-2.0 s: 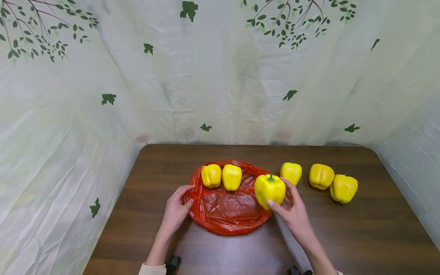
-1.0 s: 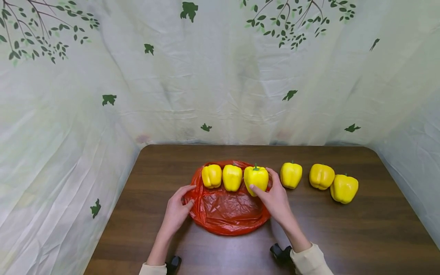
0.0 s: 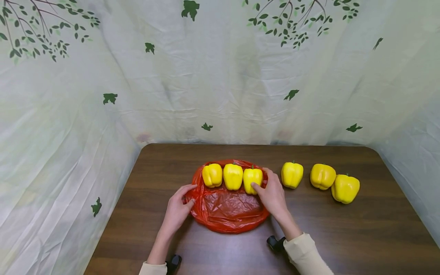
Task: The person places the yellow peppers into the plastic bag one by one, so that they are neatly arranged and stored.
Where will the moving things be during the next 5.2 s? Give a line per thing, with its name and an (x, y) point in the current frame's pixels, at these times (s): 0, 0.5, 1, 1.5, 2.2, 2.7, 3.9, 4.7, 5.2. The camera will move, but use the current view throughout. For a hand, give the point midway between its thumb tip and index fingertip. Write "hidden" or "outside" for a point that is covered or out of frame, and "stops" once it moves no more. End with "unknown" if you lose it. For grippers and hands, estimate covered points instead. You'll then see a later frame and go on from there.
right hand: (247, 176) (247, 176) (249, 177) (261, 179) (278, 175) (285, 170) (282, 167) (282, 171) (283, 173)

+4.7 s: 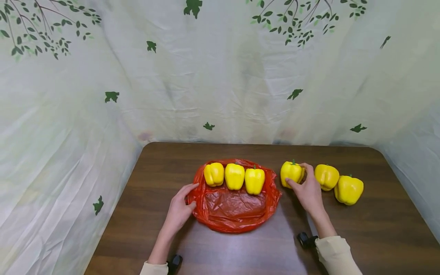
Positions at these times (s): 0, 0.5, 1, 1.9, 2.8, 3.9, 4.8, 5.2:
yellow bell pepper: (292, 174) (293, 176) (292, 173) (274, 173) (248, 186) (224, 199) (214, 204) (212, 204)
right hand: (284, 172) (286, 173) (286, 171) (269, 173) (242, 185) (218, 196) (208, 197) (206, 197)

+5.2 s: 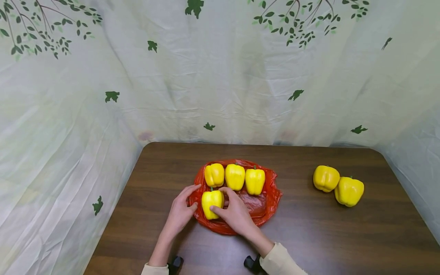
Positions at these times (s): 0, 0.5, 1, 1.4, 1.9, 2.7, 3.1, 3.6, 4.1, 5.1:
right hand: (206, 198) (210, 197) (217, 198) (226, 198) (245, 197) (283, 197) (304, 196) (329, 191) (343, 183) (348, 183)

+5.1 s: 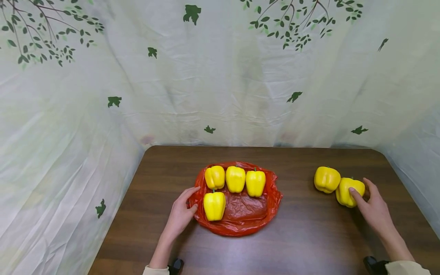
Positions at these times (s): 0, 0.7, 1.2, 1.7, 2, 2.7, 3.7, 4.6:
yellow bell pepper: (350, 192) (351, 192) (350, 194) (336, 196) (327, 196) (308, 197) (279, 198) (264, 198)
right hand: (349, 184) (349, 186) (349, 188) (331, 189) (322, 190) (303, 191) (274, 190) (256, 190)

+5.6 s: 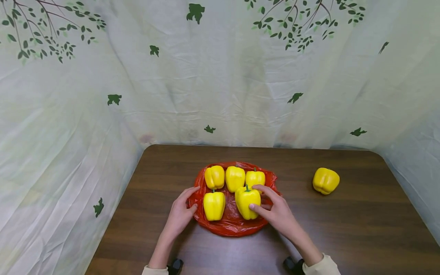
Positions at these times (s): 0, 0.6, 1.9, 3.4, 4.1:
yellow bell pepper: (247, 202) (240, 205) (235, 207) stops
right hand: (242, 196) (233, 199) (229, 200) (278, 194) (308, 190)

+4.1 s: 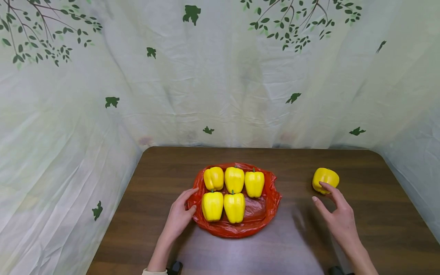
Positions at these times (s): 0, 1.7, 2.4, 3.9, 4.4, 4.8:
yellow bell pepper: (325, 180) (325, 180) (323, 185) (314, 193) (305, 194) (298, 198)
right hand: (307, 191) (323, 178) (320, 182) (312, 190) (303, 190) (296, 193)

